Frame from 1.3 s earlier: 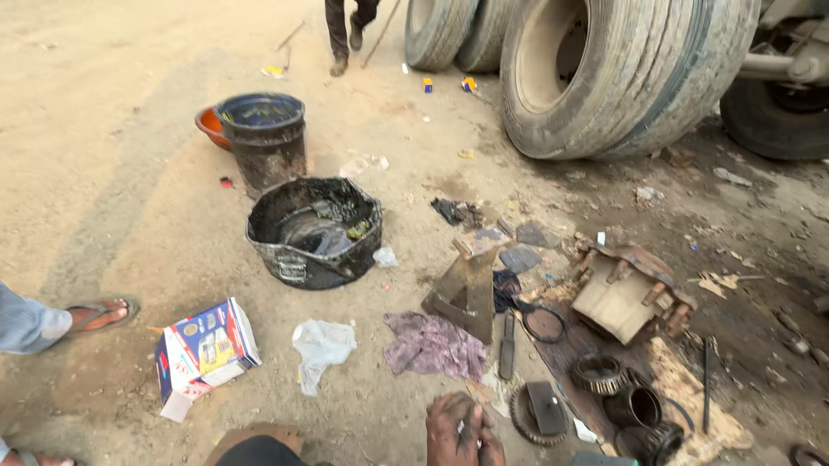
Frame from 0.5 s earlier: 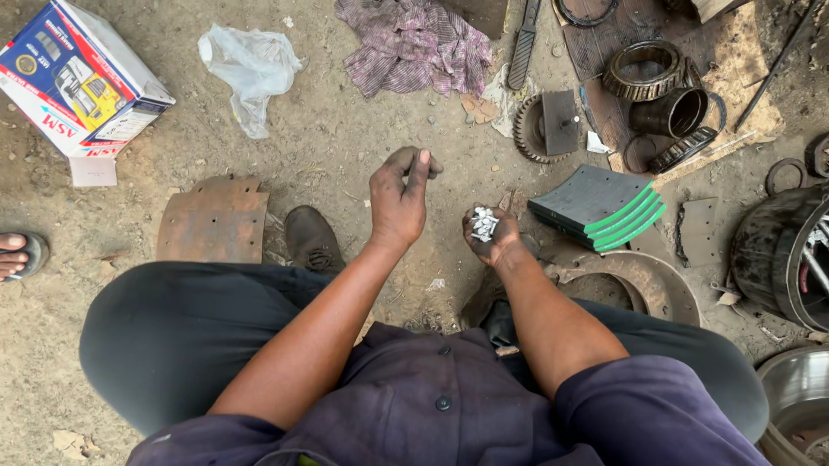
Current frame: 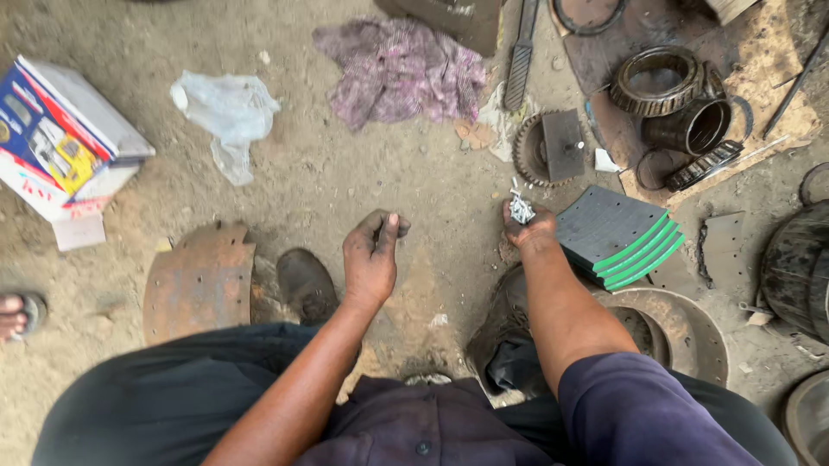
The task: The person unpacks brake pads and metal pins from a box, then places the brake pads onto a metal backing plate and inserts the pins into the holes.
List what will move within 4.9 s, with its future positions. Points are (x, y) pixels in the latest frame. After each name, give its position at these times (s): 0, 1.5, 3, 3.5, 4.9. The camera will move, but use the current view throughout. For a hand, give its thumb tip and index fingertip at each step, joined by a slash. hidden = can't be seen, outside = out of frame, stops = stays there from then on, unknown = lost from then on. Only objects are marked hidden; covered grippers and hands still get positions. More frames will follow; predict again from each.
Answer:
bunch of small silver pins: (521, 208) (534, 184) stops
round toothed bearing with metal block on top: (551, 148) (529, 154) (393, 197) (424, 187) (424, 187)
left hand: (393, 221)/(399, 232) (320, 263)/(311, 231) (266, 258)/(238, 219) (199, 297)/(125, 252) (217, 323)/(219, 323)
right hand: (532, 209)/(520, 197) (535, 153)/(558, 147) (398, 206)/(385, 176) (487, 245)/(484, 214) (548, 294)/(553, 250)

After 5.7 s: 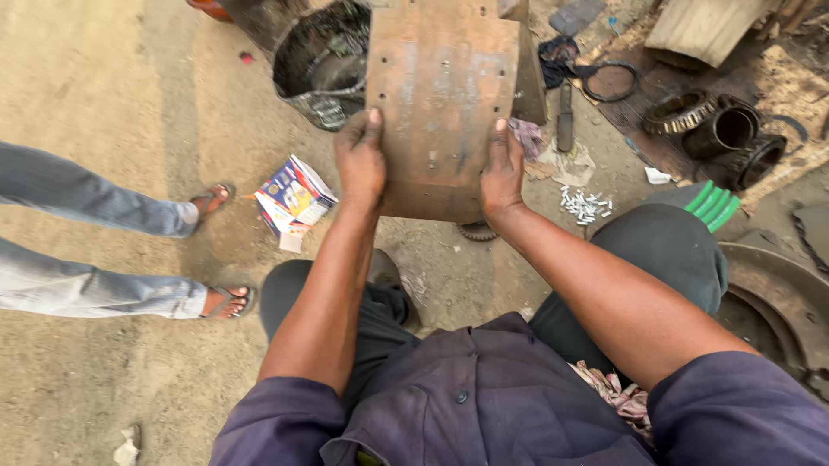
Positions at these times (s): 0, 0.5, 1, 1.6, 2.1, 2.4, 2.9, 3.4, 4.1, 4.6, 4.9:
rusty curved metal backing plate: (438, 114) (492, 265) (491, 254) (493, 256) (488, 251) (489, 248) (486, 250) (479, 252) (486, 249) (498, 246) (493, 234)
left hand: (377, 114)/(388, 121) (451, 243)/(453, 253) (453, 246)/(454, 256) (459, 244)/(456, 252) (457, 242)/(454, 251) (457, 238)/(461, 250) (454, 236)/(454, 247) (452, 229)/(445, 237) (449, 226)/(444, 238) (458, 220)/(451, 234) (452, 207)/(443, 221)
right hand: (504, 130)/(482, 132) (527, 238)/(529, 247) (520, 249)/(522, 255) (520, 248)/(533, 241) (518, 239)/(531, 232) (527, 238)/(533, 232) (522, 238)/(532, 232) (515, 236)/(530, 236) (629, 221)/(634, 208) (643, 207)/(643, 207) (632, 216)/(646, 198)

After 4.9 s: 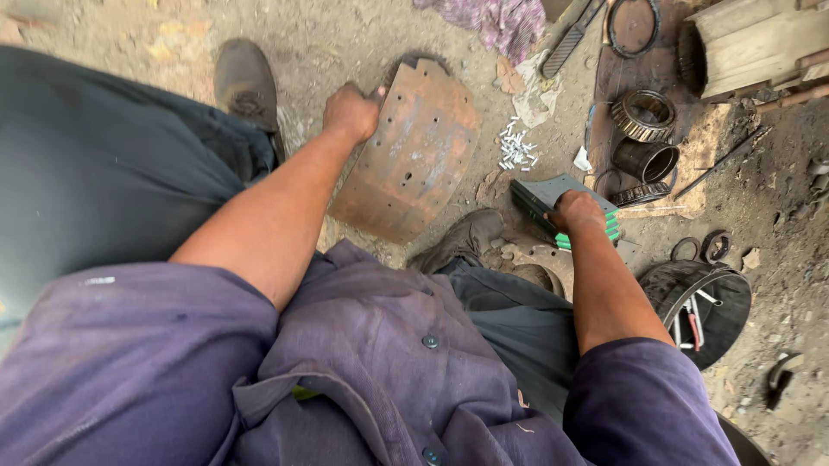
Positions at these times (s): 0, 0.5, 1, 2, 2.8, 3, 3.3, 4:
rusty curved metal backing plate: (409, 153) (407, 157) (407, 151) (397, 222) stops
grey brake pad with green edges: (557, 193) (557, 193) (573, 195) (584, 172) (439, 162) (433, 158) (442, 157) (431, 160)
left hand: (382, 90)/(357, 98) (377, 100)/(354, 107) (375, 99)/(354, 106) (554, 226)/(557, 153) (407, 107)/(392, 111) (402, 110)/(393, 115) (410, 110)/(404, 118) (427, 117)/(438, 123)
right hand: (546, 216)/(566, 205) (544, 217)/(570, 206) (609, 197)/(636, 204) (607, 168)/(645, 152) (457, 207)/(470, 183) (448, 219)/(467, 184) (451, 222)/(469, 193) (390, 264)/(431, 187)

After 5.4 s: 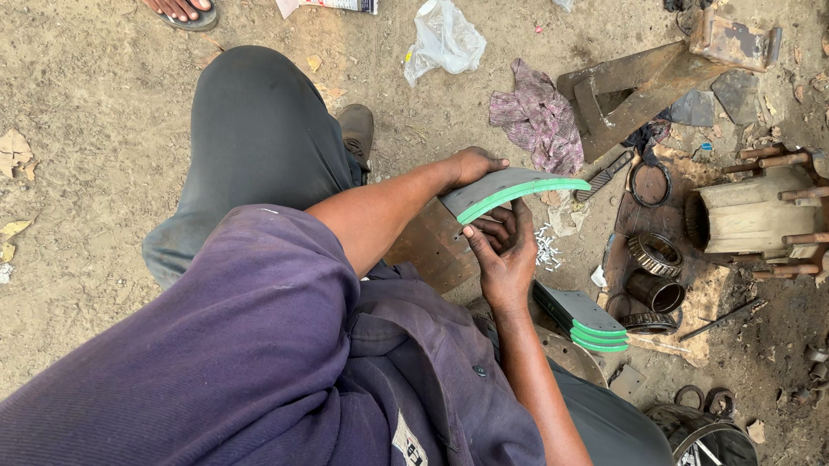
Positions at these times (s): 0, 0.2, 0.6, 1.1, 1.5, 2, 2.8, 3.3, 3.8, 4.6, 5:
grey brake pad with green edges: (505, 189) (505, 188) (504, 189) (507, 192) (525, 196) (487, 208) stops
left hand: (508, 162)/(499, 175) (506, 162)/(500, 175) (506, 164)/(498, 175) (496, 150)/(486, 153) (504, 167)/(500, 152) (475, 184)/(474, 167) (466, 185)/(465, 174) stops
right hand: (465, 227)/(513, 191) (464, 229)/(512, 191) (464, 230)/(513, 192) (502, 226)/(517, 198) (537, 231)/(545, 229) (496, 244)/(505, 243) (509, 246)/(507, 247) (504, 247)/(508, 247) (503, 245)/(506, 241) stops

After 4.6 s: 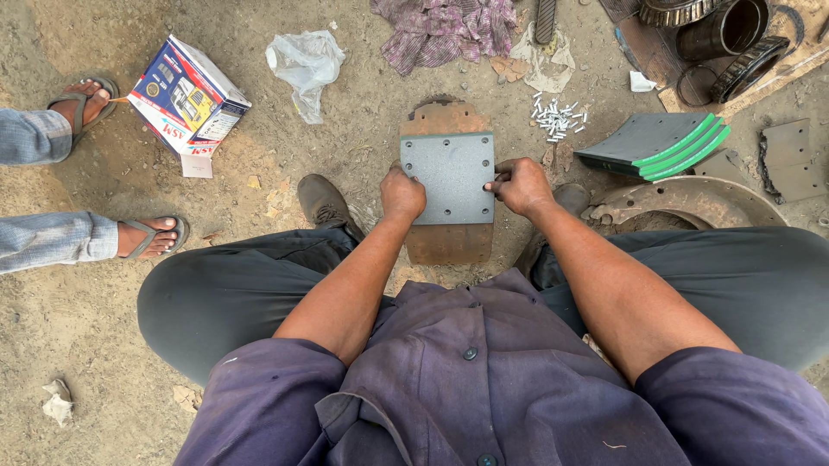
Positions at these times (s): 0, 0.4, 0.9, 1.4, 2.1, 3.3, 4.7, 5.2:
grey brake pad with green edges: (448, 179) (445, 180) (440, 181) (442, 179) (442, 178) (442, 178) (444, 146) (438, 147)
left hand: (413, 179)/(405, 170) (412, 180)/(406, 173) (412, 181)/(396, 168) (413, 178)/(397, 161) (411, 201)/(394, 147) (411, 184)/(402, 175) (410, 140)/(386, 105) (411, 131)/(401, 120)
right hand: (488, 189)/(496, 173) (488, 187)/(496, 171) (488, 203)/(489, 169) (481, 213)/(489, 164) (489, 209)/(500, 155) (488, 210)/(500, 166) (543, 135)/(550, 117) (540, 121)/(544, 104)

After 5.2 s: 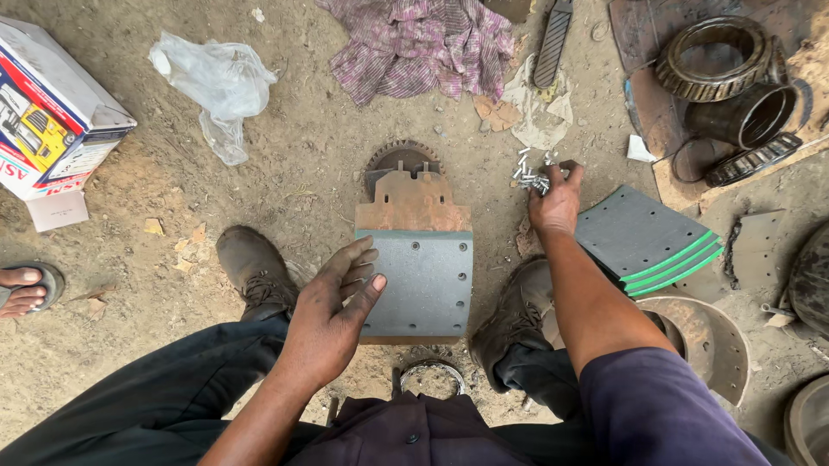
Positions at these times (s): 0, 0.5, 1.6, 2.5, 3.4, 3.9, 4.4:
grey brake pad with green edges: (414, 285) (410, 292) (422, 305) (422, 305) (422, 305) (431, 302) (430, 294)
single small silver pin: hidden hidden (477, 364) (508, 290) hidden hidden hidden
left hand: (379, 279)/(366, 241) (383, 281)/(372, 240) (475, 348)/(477, 339) (436, 298)/(441, 301) (429, 302)/(438, 298) (425, 290)/(431, 289) (363, 248)/(371, 245)
right hand: (532, 192)/(540, 173) (573, 187)/(577, 183) (473, 389)/(454, 338) (515, 294)/(511, 287) (488, 293)/(472, 284) (470, 291)/(472, 289) (475, 278)/(481, 278)

